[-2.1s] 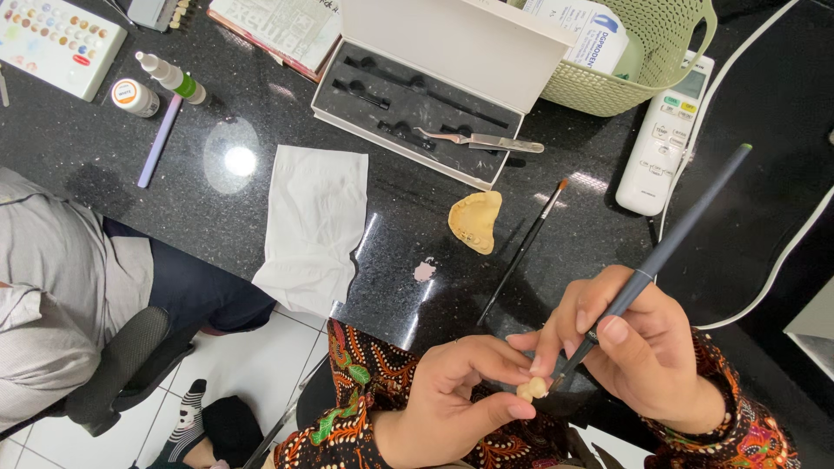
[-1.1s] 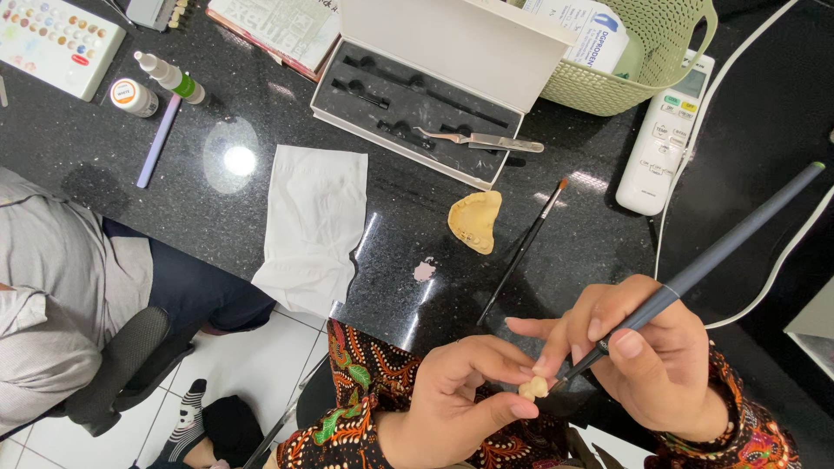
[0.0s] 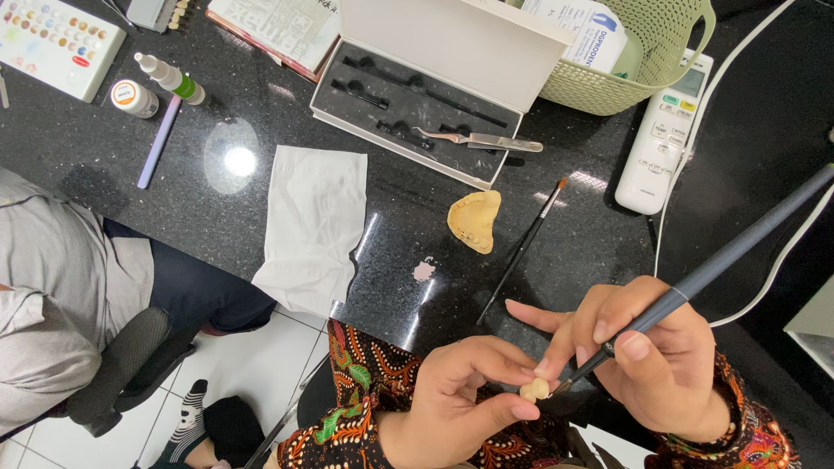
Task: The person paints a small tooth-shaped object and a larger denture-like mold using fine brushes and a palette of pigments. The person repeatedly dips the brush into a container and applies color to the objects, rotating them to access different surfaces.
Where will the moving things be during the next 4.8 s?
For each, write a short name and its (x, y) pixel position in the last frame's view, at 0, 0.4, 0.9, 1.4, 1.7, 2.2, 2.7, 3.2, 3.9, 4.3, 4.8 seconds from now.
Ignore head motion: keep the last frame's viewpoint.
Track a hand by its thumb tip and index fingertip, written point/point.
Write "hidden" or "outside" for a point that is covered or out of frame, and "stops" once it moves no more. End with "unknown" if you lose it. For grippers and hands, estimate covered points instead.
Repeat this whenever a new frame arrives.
small ivory tooth-shaped dental piece: (534, 390) (536, 390) (535, 390) (536, 392) (536, 392) (536, 393) (537, 394) (531, 389) (443, 316) (384, 254) (391, 259)
long blue-gray handled brush: (683, 292) (689, 294) (690, 296) (691, 296) (692, 297) (692, 298) (693, 298) (691, 278) (616, 249) (533, 282) (531, 286)
left hand: (533, 410)/(522, 385) (532, 410)/(521, 383) (533, 411)/(522, 384) (534, 412)/(523, 385) (534, 412)/(523, 386) (533, 414)/(527, 385) (535, 416)/(528, 386) (530, 409)/(516, 382) (441, 325)/(439, 313) (384, 267)/(381, 255) (392, 272)/(388, 259)
right hand: (631, 335)/(607, 334) (633, 336)/(612, 333) (635, 337)/(613, 340) (634, 339)/(613, 342) (636, 340)/(615, 343) (642, 340)/(618, 339) (642, 344)/(615, 337) (648, 314)/(619, 322) (549, 260)/(545, 248) (472, 280)/(469, 269) (471, 279)/(468, 267)

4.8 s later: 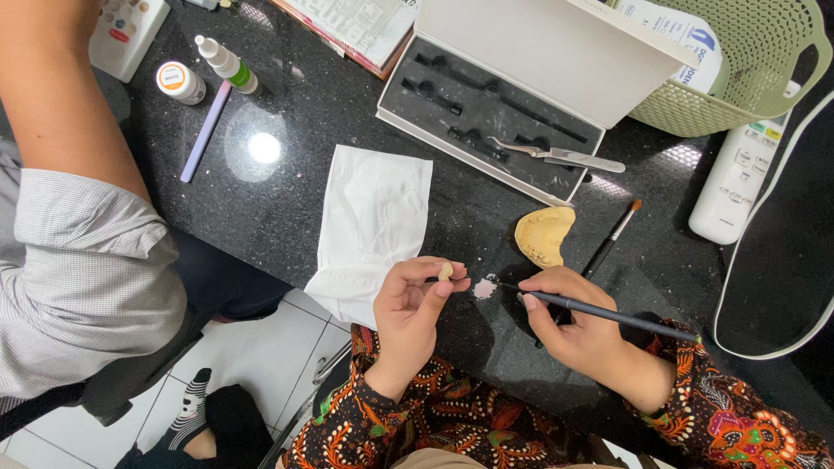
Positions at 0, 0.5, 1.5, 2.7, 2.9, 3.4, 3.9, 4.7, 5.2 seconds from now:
small ivory tooth-shaped dental piece: (446, 271) (448, 272) (581, 423) (580, 404) (586, 404) (587, 399) (585, 398) (581, 402) (579, 422)
long blue-gray handled brush: (599, 313) (618, 299) (710, 315) (640, 334) (629, 329) (627, 330) (626, 328) (638, 323) (789, 383)
left hand: (447, 284)/(442, 270) (448, 284)/(445, 271) (575, 441)/(571, 412) (583, 416)/(575, 391) (587, 416)/(581, 393) (588, 410)/(583, 388) (586, 411)/(581, 386) (582, 413)/(576, 388) (593, 444)/(569, 413)
right hand: (530, 297)/(528, 285) (548, 299)/(544, 283) (678, 358)/(652, 370) (656, 336)/(624, 367) (642, 331)/(614, 364) (637, 331)/(608, 361) (638, 329)/(609, 360) (656, 323)/(623, 355) (705, 401)/(700, 376)

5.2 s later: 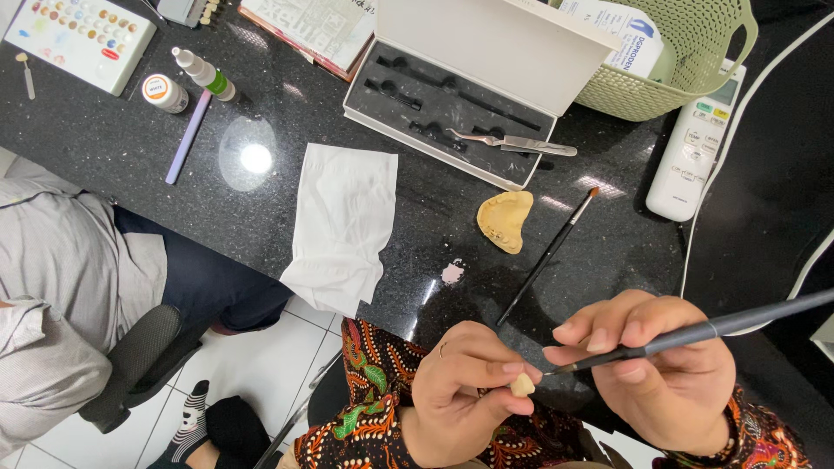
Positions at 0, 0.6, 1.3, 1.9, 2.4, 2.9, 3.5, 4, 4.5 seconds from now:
small ivory tooth-shaped dental piece: (521, 384) (528, 387) (531, 391) (533, 392) (533, 394) (533, 392) (535, 394) (533, 391) (529, 338)
long blue-gray handled brush: (698, 332) (701, 349) (707, 357) (710, 361) (712, 364) (713, 363) (718, 363) (715, 363) (709, 309)
left hand: (534, 404)/(512, 376) (534, 403)/(520, 378) (539, 409)/(522, 378) (540, 409)/(524, 380) (540, 410)/(522, 383) (543, 408)/(525, 381) (546, 412)/(527, 383) (543, 408)/(524, 380) (531, 354)/(521, 335)
right hand: (632, 357)/(627, 335) (639, 380)/(631, 355) (638, 386)/(630, 364) (641, 393)/(634, 372) (641, 397)/(640, 368) (641, 393)/(636, 369) (643, 396)/(639, 373) (641, 391)/(636, 371) (630, 341)/(628, 315)

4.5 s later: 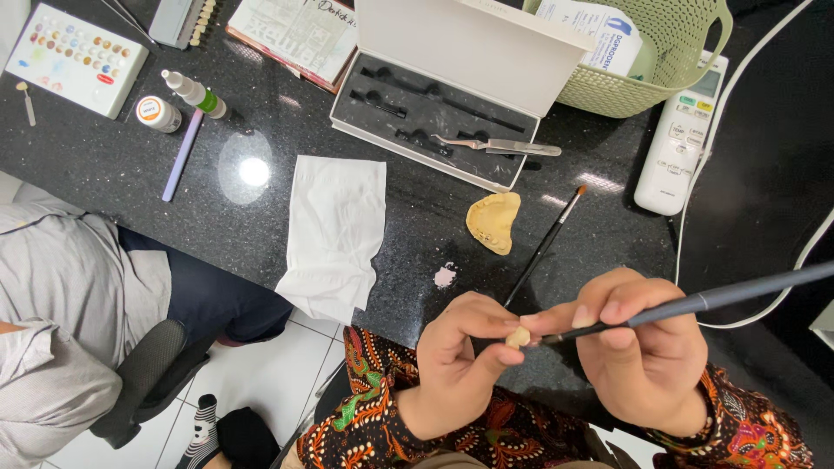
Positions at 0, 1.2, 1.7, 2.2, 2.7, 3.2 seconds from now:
left hand: (519, 353)/(510, 334) (524, 348)/(514, 327) (525, 351)/(514, 328) (522, 357)/(515, 336) (499, 347)/(506, 339) (483, 324)/(505, 338)
right hand: (615, 337)/(613, 311) (615, 327)/(613, 305) (613, 333)/(610, 320) (617, 337)/(612, 316) (617, 314)/(609, 299) (614, 317)/(613, 301)

